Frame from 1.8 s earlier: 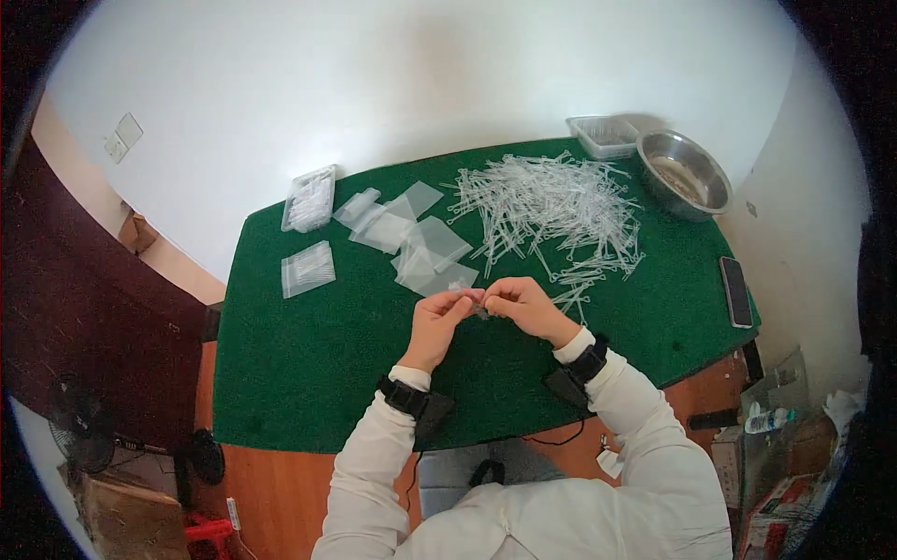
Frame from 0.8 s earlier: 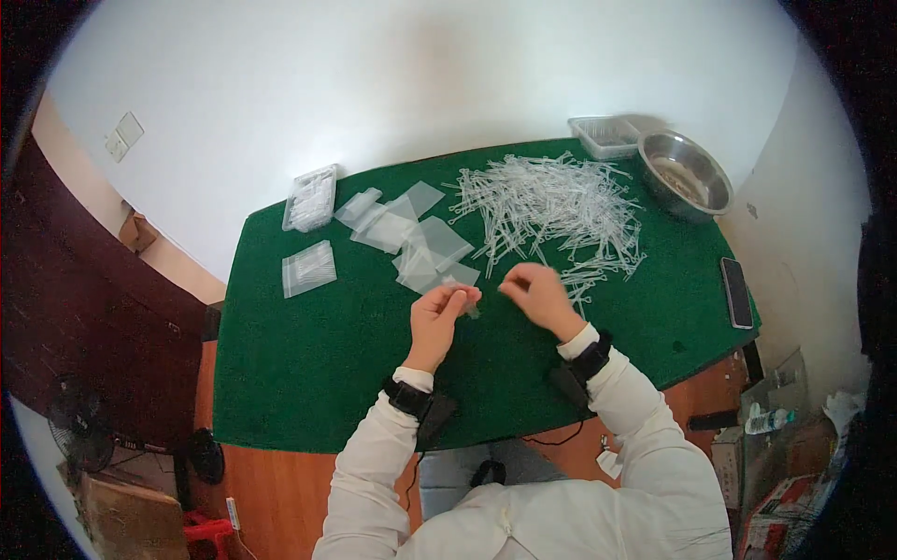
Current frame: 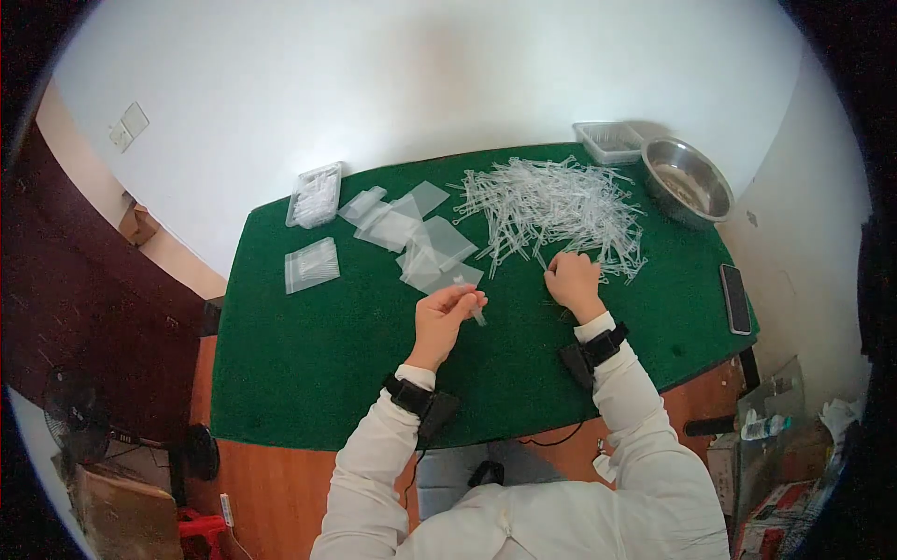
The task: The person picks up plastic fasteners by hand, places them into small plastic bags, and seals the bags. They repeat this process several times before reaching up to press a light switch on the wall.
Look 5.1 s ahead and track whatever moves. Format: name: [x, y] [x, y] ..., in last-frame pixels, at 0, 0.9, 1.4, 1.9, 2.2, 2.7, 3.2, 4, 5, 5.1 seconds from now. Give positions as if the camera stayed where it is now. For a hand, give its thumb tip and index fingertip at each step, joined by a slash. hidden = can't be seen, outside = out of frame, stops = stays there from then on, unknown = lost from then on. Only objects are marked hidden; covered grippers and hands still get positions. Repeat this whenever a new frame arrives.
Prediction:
bundle of clear plastic fasteners: [471, 304] [474, 315] [489, 327] [489, 320] [488, 320] [487, 317] [478, 310] [473, 305] [465, 295] [464, 295]
clear plastic fastener: [544, 266] [493, 329] [491, 324] [489, 320] hidden hidden hidden hidden hidden hidden
clear plastic fastener: hidden hidden hidden hidden hidden hidden [528, 271] [511, 268] [475, 295] [474, 295]
left hand: [470, 296]/[474, 289] [472, 299]/[478, 297] [493, 319]/[501, 316] [491, 317]/[498, 309] [492, 317]/[498, 313] [489, 311]/[495, 306] [480, 303]/[486, 297] [472, 297]/[477, 292] [459, 291]/[468, 285] [458, 292]/[468, 287]
right hand: [551, 274]/[557, 271] [510, 315]/[509, 311] [502, 307]/[502, 291] [498, 307]/[497, 294] [506, 288]/[505, 274] [532, 267]/[538, 248] [530, 268]/[529, 255] [525, 270]/[532, 265] [488, 302]/[490, 307] [487, 304]/[489, 309]

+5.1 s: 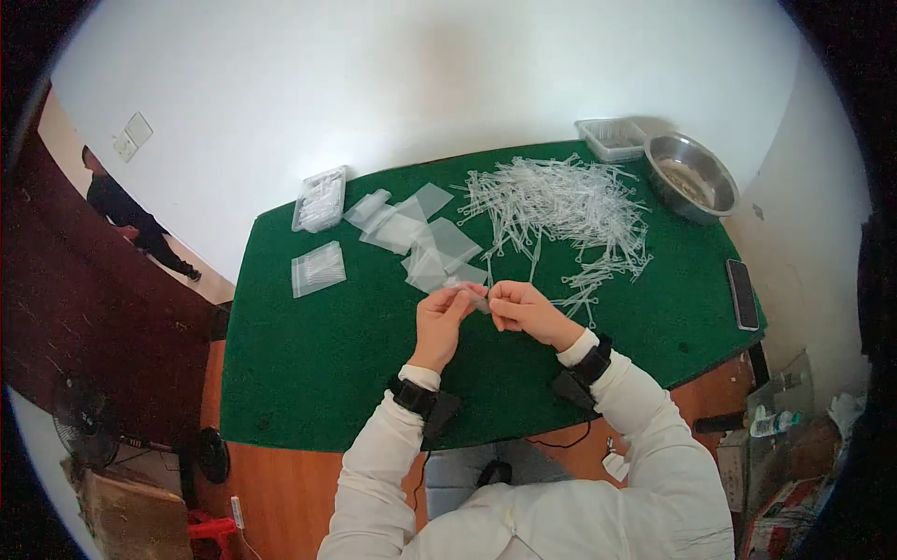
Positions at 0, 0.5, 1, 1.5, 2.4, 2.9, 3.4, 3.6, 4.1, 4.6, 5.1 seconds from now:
bundle of clear plastic fasteners: [469, 295] [475, 301] [497, 309] [406, 269] [441, 276] [463, 291] [460, 294] [458, 292] [457, 292] [471, 295] [474, 296]
small clear zip bag: [450, 244] [450, 244] [450, 244] [448, 245] [522, 279] [518, 299] [526, 297] [523, 296] [485, 301] [489, 299] [489, 309]
left hand: [463, 293]/[473, 288] [471, 300]/[478, 292] [499, 318]/[503, 311] [413, 268]/[417, 263] [439, 274]/[440, 265] [459, 286]/[465, 280] [452, 285]/[457, 279] [450, 283]/[454, 277] [456, 286]/[461, 279] [467, 292]/[472, 283] [467, 288]/[469, 281]
right hand: [492, 304]/[494, 309] [489, 309]/[492, 313] [518, 280]/[520, 282] [475, 247]/[469, 243] [529, 284]/[528, 276] [492, 308]/[489, 292] [504, 322]/[491, 275] [514, 327]/[492, 274] [484, 327]/[478, 262] [483, 319]/[483, 260] [499, 304]/[485, 280]

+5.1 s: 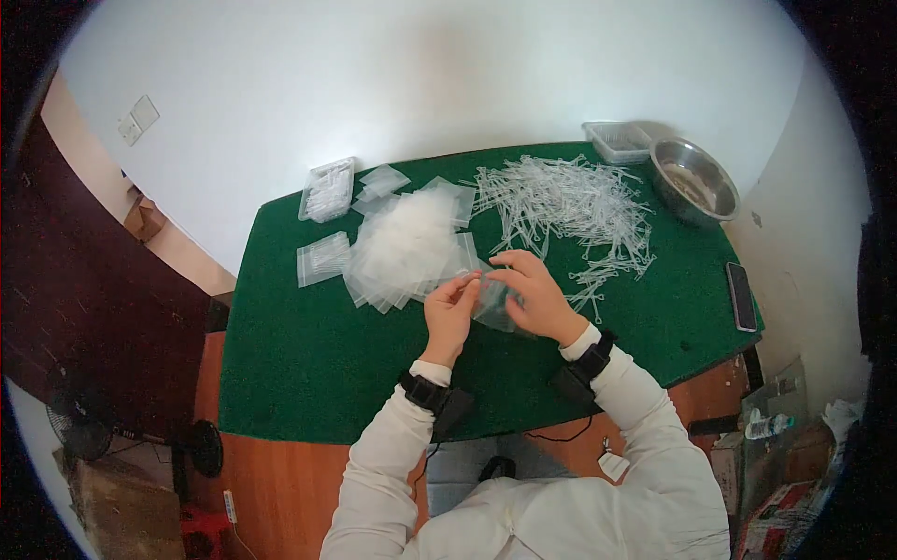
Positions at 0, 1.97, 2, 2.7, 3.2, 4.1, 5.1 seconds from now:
bundle of clear plastic fasteners: [482, 290] [507, 311] [507, 311] [496, 292] [490, 299] [499, 324] [507, 339]
small clear zip bag: [499, 302] [510, 327] [510, 325] [495, 296] [489, 290] [501, 315] [508, 334]
left hand: [475, 282]/[477, 275] [491, 305]/[494, 302] [491, 303]/[494, 301] [462, 275]/[471, 273] [457, 275]/[466, 275] [474, 285]/[480, 288] [481, 291]/[475, 282]
right hand: [507, 298]/[495, 273] [514, 292]/[506, 286] [514, 293]/[505, 286] [518, 272]/[502, 275] [504, 287]/[497, 292] [507, 288]/[507, 291] [501, 303]/[503, 301]

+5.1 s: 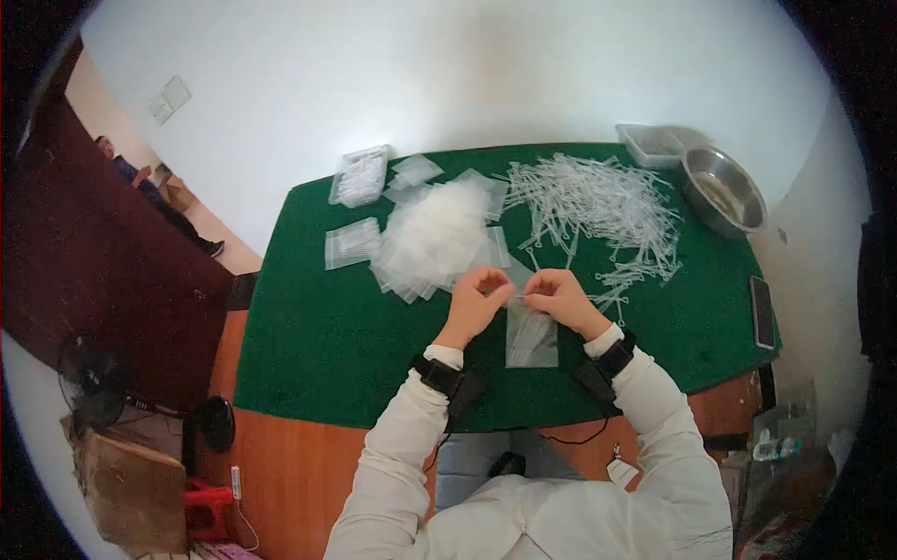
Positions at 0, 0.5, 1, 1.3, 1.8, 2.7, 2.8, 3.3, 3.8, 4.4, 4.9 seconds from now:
bundle of clear plastic fasteners: [530, 336] [529, 338] [530, 336] [526, 337] [523, 340] [529, 340] [529, 339] [525, 329] [515, 316] [514, 321] [519, 341]
small clear zip bag: [531, 330] [532, 333] [531, 331] [527, 331] [526, 335] [532, 336] [532, 335] [528, 322] [519, 306] [520, 312] [525, 335]
heap of clear plastic bags: [439, 232] [445, 229] [454, 218] [454, 217] [442, 194] stops
left hand: [507, 286]/[502, 276] [454, 270]/[406, 245] [469, 250]/[418, 219] [489, 281]/[441, 230] [465, 226]/[424, 197] [519, 300]/[517, 298] [519, 300]/[517, 298] [510, 291]/[508, 291] [496, 281]/[495, 278] [506, 289]/[508, 288] [517, 300]/[514, 297]
right hand: [526, 299]/[528, 297] [526, 300]/[528, 298] [526, 302]/[527, 299] [520, 300]/[523, 298] [518, 306]/[520, 303] [525, 300]/[527, 298] [526, 300]/[528, 297] [545, 288]/[547, 285] [532, 300]/[535, 297] stops

